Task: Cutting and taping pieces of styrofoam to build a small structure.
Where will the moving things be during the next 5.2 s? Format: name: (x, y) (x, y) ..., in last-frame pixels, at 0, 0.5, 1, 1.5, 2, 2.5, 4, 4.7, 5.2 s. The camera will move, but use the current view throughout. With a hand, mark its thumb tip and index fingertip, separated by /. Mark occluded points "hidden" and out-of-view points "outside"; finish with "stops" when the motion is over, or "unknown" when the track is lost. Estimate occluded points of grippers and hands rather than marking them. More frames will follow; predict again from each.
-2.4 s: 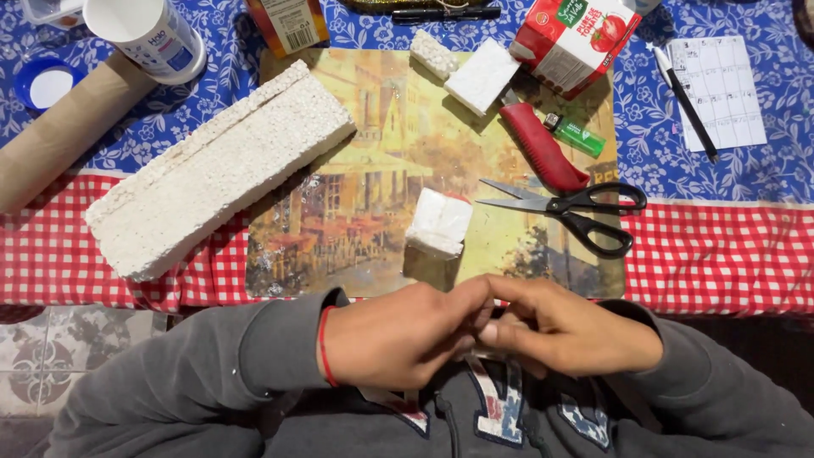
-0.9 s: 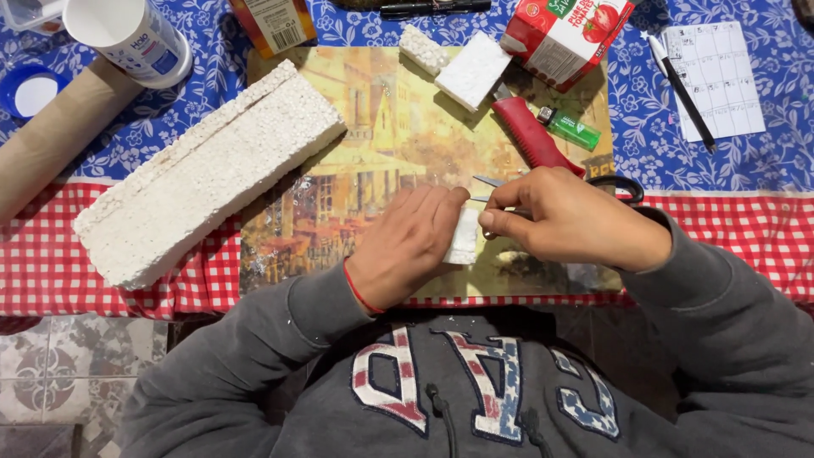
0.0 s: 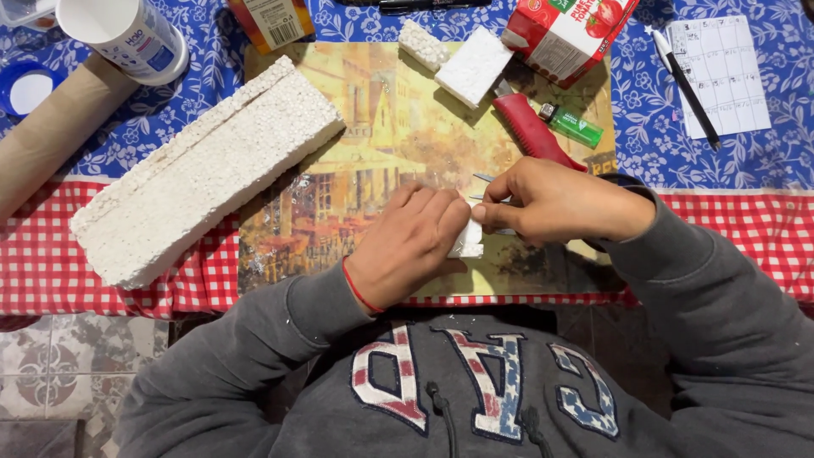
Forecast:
small taped styrofoam block: (464, 235) (468, 238) (455, 241) (453, 267) (445, 242) (444, 242) (445, 212) (450, 222) (450, 222)
roll of clear tape: hidden hidden (514, 238) (530, 242) (535, 233) (535, 239) (532, 266) (548, 258) (566, 267)
left hand: (463, 272)/(467, 216) (474, 265)/(465, 192) (479, 273)/(456, 212) (484, 328)/(445, 227) (474, 301)/(436, 202) (471, 297)/(456, 225) (472, 245)/(447, 160) (462, 293)/(475, 216) (475, 244)/(461, 238)
right hand: (474, 215)/(496, 233) (481, 219)/(502, 234) (503, 260)/(527, 260) (514, 258)/(536, 260) (550, 219)/(539, 243) (546, 228)/(545, 250) (513, 303)/(514, 296) (507, 236)/(496, 247) (503, 247)/(522, 252)

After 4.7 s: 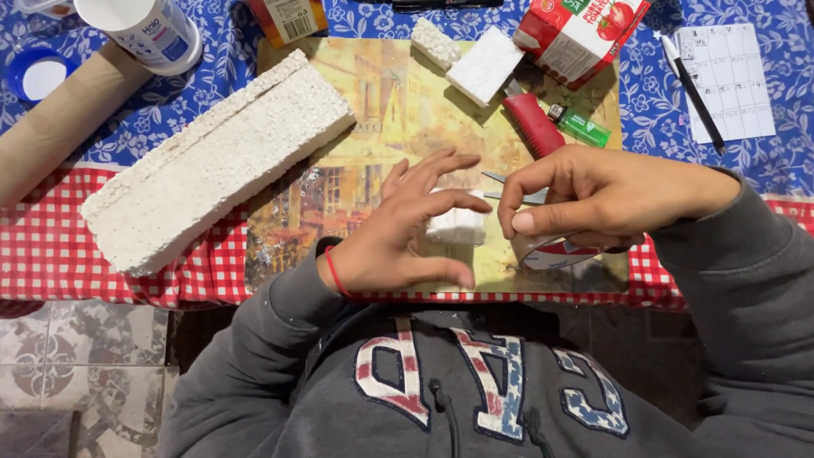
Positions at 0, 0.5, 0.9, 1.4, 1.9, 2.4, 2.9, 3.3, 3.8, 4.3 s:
small taped styrofoam block: (455, 218) (455, 218) (468, 213) (468, 216) (474, 215) (473, 213) (462, 222) (458, 233) stops
roll of clear tape: (557, 251) (573, 262) (566, 247) (564, 247) (561, 248) (560, 250) (546, 258) (540, 257) (538, 255) (529, 259)
left hand: (470, 285)/(484, 209) (484, 236)/(470, 230) (473, 223)/(460, 220) (472, 224)/(454, 211) (483, 239)/(481, 185) (482, 259)/(484, 189) (476, 260)/(464, 196) (474, 285)/(444, 209) (468, 292)/(435, 205) (466, 300)/(440, 209)
right hand: (518, 228)/(505, 240) (512, 240)/(529, 246) (499, 229)/(518, 226) (497, 233)/(522, 232) (496, 233)/(521, 235) (497, 231)/(522, 243) (513, 247)/(516, 232) (509, 266)/(555, 274) (503, 260)/(554, 281) (493, 265)/(519, 283)

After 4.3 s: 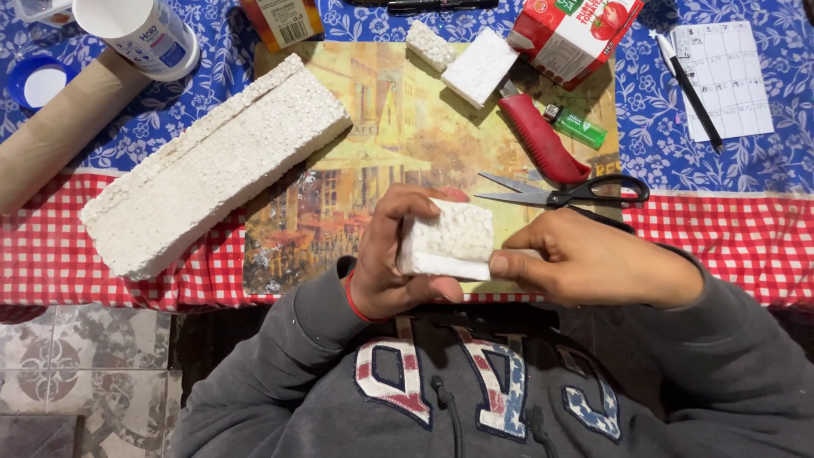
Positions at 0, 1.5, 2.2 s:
left hand: (459, 301)/(433, 212) (441, 234)/(447, 184) (425, 246)/(438, 172)
right hand: (488, 267)/(514, 284) (456, 280)/(464, 210) (460, 268)/(473, 198)

